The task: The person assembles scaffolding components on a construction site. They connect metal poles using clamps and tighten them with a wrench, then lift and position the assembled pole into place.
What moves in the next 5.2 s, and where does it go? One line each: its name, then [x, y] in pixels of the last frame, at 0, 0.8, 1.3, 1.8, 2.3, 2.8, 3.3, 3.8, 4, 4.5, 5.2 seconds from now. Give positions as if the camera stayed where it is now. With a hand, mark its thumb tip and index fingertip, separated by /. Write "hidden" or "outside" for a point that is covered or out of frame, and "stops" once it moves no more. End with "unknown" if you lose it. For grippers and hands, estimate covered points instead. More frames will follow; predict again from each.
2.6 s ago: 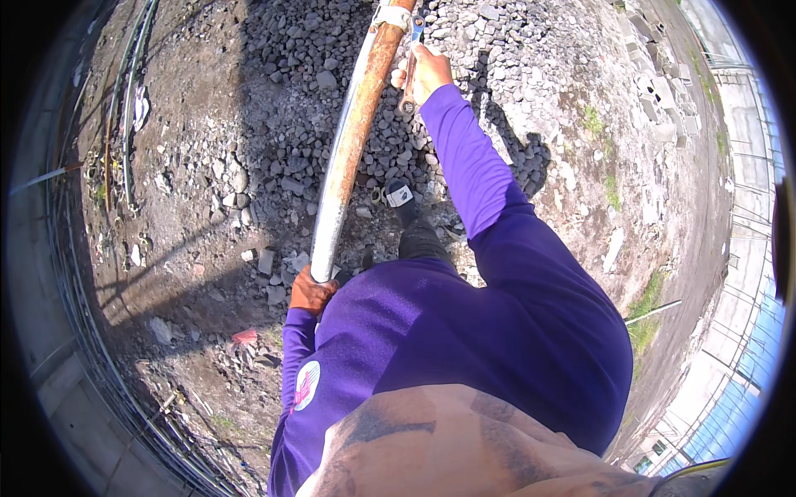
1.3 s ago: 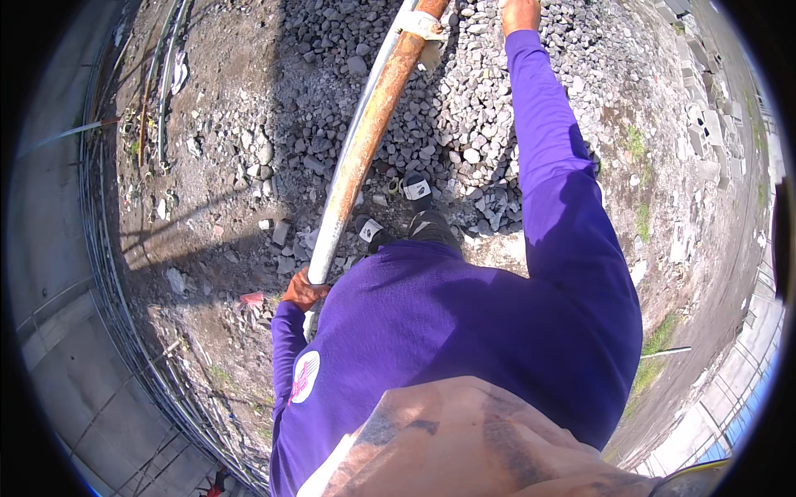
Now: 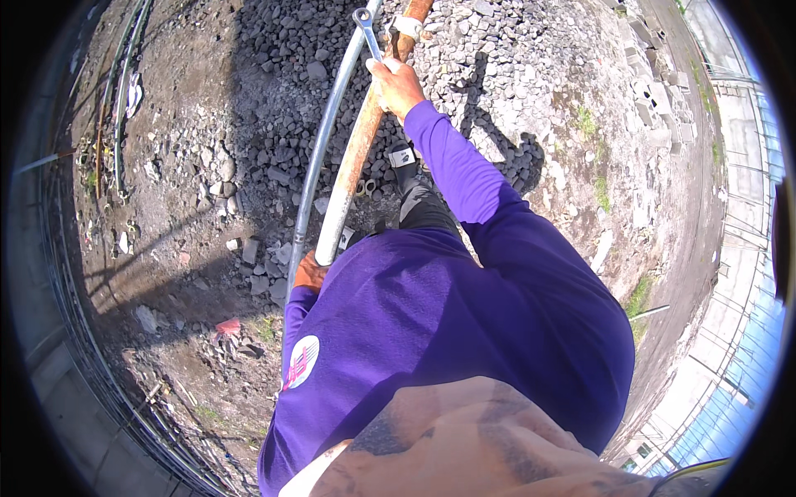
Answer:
silver ring wrench: [372, 43] [425, 58] [407, 66] [406, 70] [409, 51] [456, 7] [414, 8] [393, 3] [386, 5] stops
thick steel pole with rusty end: [331, 231] [321, 229] [327, 233] [315, 241] [304, 252] [308, 246] [309, 239] stops
metal scaffold clamp: [408, 27] [408, 27] [408, 27] [408, 27] [408, 27] [408, 27] [380, 19] [374, 18] [373, 17] [370, 19] [371, 25]
left hand: [333, 264]/[322, 254] [326, 258]/[315, 249] [327, 260]/[314, 251] [319, 267]/[309, 255] [312, 289]/[300, 276] [311, 278]/[299, 266] [312, 270]/[301, 257] stops
right hand: [378, 64]/[380, 77] [422, 69]/[417, 80] [407, 68]/[396, 80] [411, 68]/[400, 88] [408, 63]/[411, 60] [443, 13]/[450, 11] [397, 32]/[414, 29] [393, 28]/[401, 23] [395, 29]/[397, 21] [385, 28]/[400, 24] [383, 34]/[398, 27]

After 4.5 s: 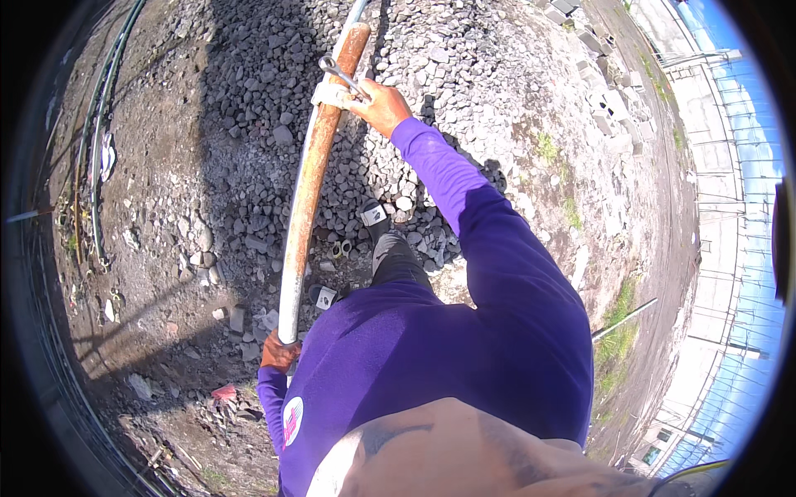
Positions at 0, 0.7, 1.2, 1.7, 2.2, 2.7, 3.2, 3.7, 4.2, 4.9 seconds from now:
silver ring wrench: [347, 80] [343, 81] [337, 86] [375, 79] [356, 88] [365, 86] [349, 96] [364, 92] [427, 103] [410, 213]
metal scaffold clamp: [332, 96] [332, 102] [332, 103] [332, 104] [335, 105] [336, 104] [338, 108] [344, 110] [347, 228] [347, 228]
right hand: [348, 103]/[361, 96] [346, 109]/[359, 99] [352, 108]/[360, 100] [356, 111]/[366, 106] [354, 113]/[365, 108] [354, 115]/[365, 107] [361, 115]/[361, 101] [363, 116]/[372, 111] [406, 125]/[408, 123] [417, 224]/[424, 219]

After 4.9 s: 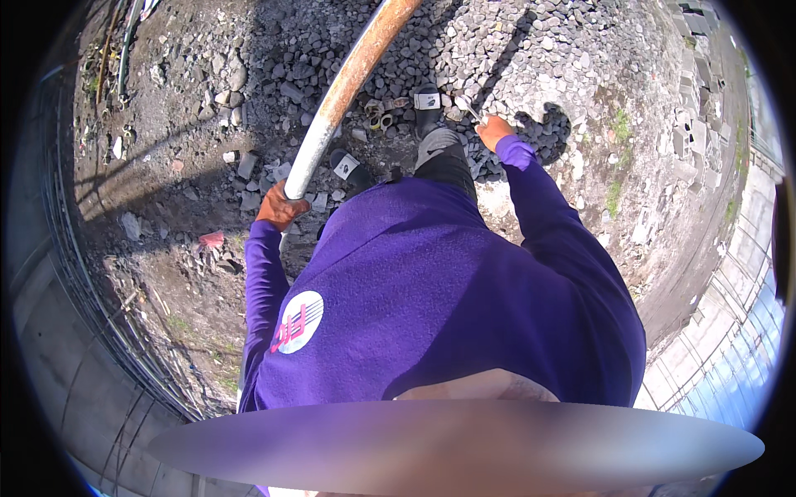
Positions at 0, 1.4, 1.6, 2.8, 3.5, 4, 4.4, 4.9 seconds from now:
silver ring wrench: [473, 112] [344, 131] [352, 109] hidden [457, 68] [402, 89] [425, 81] [477, 17]
thick steel pole with rusty end: [302, 170] [309, 205] [307, 214] [422, 41] [353, 194] [343, 176] [354, 173] [360, 145]
left hand: [306, 206]/[296, 189] [250, 217]/[227, 220] [276, 296]/[247, 298] [414, 52]/[380, 33] [318, 267]/[311, 251] [378, 119]/[368, 104] [302, 267]/[281, 247] [331, 198]/[326, 188]
right hand: [476, 126]/[484, 124] [331, 121]/[340, 140] [344, 95]/[350, 114] [336, 136]/[333, 147] [440, 15]/[431, 32] [380, 38]/[369, 49] [402, 38]/[399, 50] outside

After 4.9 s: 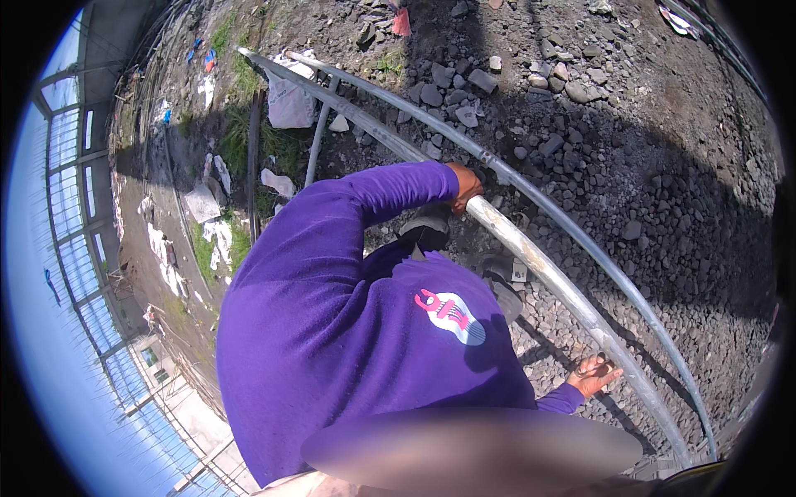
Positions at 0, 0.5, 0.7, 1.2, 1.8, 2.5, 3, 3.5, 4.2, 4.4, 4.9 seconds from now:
silver ring wrench: [593, 368] [583, 319] [585, 313] [596, 319] hidden hidden [522, 274] [433, 211] [424, 221] [421, 209] [413, 211]
thick steel pole with rusty end: [498, 226] [559, 291] [551, 281] [550, 274] [567, 197] [540, 194] stops
metal scaffold clamp: [509, 225] [509, 225] [509, 225] [509, 225] [509, 225] [509, 225] [509, 225] [509, 225] [504, 225] [501, 228] [485, 235]
left hand: [458, 206]/[467, 199] [531, 297]/[544, 266] [492, 238]/[517, 196] [378, 168]/[385, 152] [575, 245]/[591, 219] [442, 172]/[441, 158] [495, 222]/[485, 225] [444, 205]/[433, 213] [430, 216]/[424, 227] [425, 205]/[420, 214] [417, 205]/[413, 214]
right hand: [622, 370]/[615, 346] [595, 315]/[586, 310] [591, 312]/[581, 306] [603, 321]/[589, 312] [502, 367]/[495, 371] [514, 302]/[514, 307] [504, 285]/[523, 283] [503, 251]/[505, 253] [499, 230]/[502, 230] [498, 231]/[503, 228] [489, 234]/[496, 231]

